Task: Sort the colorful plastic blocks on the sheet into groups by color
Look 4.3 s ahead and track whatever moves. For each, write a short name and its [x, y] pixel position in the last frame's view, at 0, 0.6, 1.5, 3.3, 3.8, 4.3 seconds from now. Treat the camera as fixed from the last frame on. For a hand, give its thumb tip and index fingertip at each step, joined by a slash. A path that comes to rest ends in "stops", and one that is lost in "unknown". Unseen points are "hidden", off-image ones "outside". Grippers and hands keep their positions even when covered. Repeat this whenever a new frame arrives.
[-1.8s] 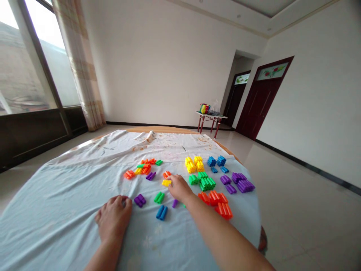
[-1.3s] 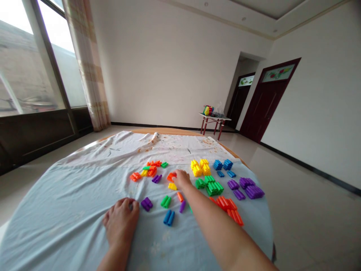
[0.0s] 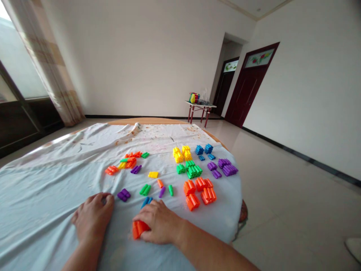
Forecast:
orange ridged block: [139, 228] [194, 197] [192, 201] stops
blue double block: [147, 202] [147, 202] [146, 204] [205, 155] [201, 156] [200, 156]
right hand: [140, 238]/[133, 222] [198, 203]/[188, 192] [147, 211]/[144, 200] [208, 158]/[203, 153] [206, 159]/[199, 154] [187, 155]/[183, 152]

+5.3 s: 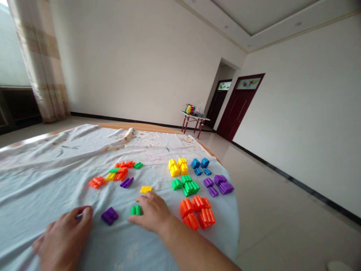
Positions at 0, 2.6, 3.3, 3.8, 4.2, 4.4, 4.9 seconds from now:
green double block: [136, 210] [187, 180] [187, 180] [187, 180] [187, 180] hidden hidden
green single peg block: hidden [164, 206] [198, 180] [196, 184] [192, 182] hidden hidden
right hand: [129, 221]/[134, 205] [162, 210]/[161, 206] [200, 182]/[198, 179] [200, 188]/[197, 184] [194, 180]/[190, 179] [167, 184]/[162, 182] [124, 176]/[128, 170]

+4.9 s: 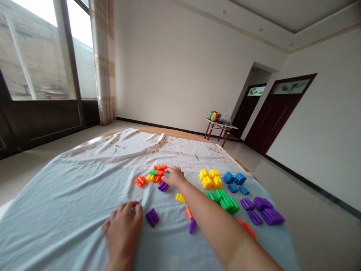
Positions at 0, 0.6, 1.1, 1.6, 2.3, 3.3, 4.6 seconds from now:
long purple double block: [164, 186] [168, 194] [186, 206] stops
orange ridged block: [141, 181] [141, 181] [141, 181] [161, 188] [166, 188] stops
green double block: [173, 170] [173, 170] [173, 170] [173, 170] [175, 186] [171, 191] [171, 191]
orange ridged block: [158, 178] [160, 191] [172, 218] [172, 218] [172, 218] [172, 218] [181, 247]
long orange block: hidden hidden [174, 203] [174, 203] [174, 203] [185, 211] [166, 226]
long green block: [153, 172] [158, 183] [166, 205] [166, 205] [166, 205] [164, 206] [163, 212]
long yellow block: [151, 178] [151, 184] [160, 202] stops
small orange block: [158, 168] [159, 179] [171, 196] stops
left hand: [138, 205]/[140, 205] [137, 207]/[139, 204] [136, 206]/[137, 201] [134, 205]/[135, 200] [138, 204]/[139, 199] [162, 210]/[165, 203] [137, 199]/[137, 198]
right hand: [162, 178]/[164, 172] [157, 192]/[156, 181] [149, 184]/[149, 178] [151, 196]/[158, 197] [171, 191]/[170, 191] [184, 204]/[181, 203] [181, 269]/[176, 237]

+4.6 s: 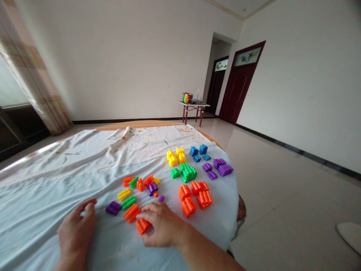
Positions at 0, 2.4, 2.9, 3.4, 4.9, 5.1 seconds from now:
orange ridged block: [143, 224] [186, 186] [185, 190] stops
long orange block: [132, 213] [132, 213] [132, 213] [132, 213] [138, 224] [137, 225]
left hand: [91, 202]/[95, 201] [101, 199]/[101, 201] [99, 200]/[99, 202] [99, 199]/[99, 202] [100, 200]/[103, 201] [100, 200]/[102, 202]
right hand: [141, 240]/[135, 219] [192, 192]/[182, 181] [194, 188]/[185, 178] [196, 176]/[191, 174] [142, 227]/[136, 221] [140, 228]/[139, 224]

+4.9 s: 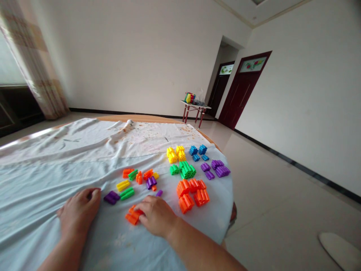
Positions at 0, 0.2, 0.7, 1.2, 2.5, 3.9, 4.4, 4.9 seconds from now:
long purple double block: [151, 182] [151, 182] [151, 182] [151, 182] [146, 187] [213, 160] [206, 164] [205, 165]
long orange block: [134, 215] [133, 216] [150, 215] [199, 196] stops
right hand: [139, 218]/[133, 212] [137, 219]/[136, 215] [159, 218]/[154, 215] [199, 202]/[194, 199] [146, 190]/[143, 185] [211, 162]/[211, 156] [206, 165]/[205, 161] [205, 162]/[205, 157]

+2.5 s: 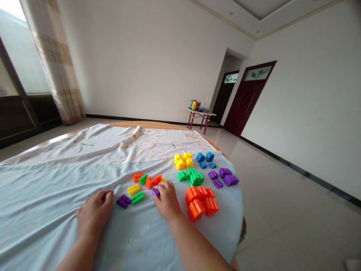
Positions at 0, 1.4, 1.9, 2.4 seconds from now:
long purple double block: [156, 192] [221, 167] [214, 171] [213, 172]
right hand: [156, 195]/[154, 189] [220, 169]/[219, 164] [214, 173]/[213, 168] [214, 169]/[213, 164]

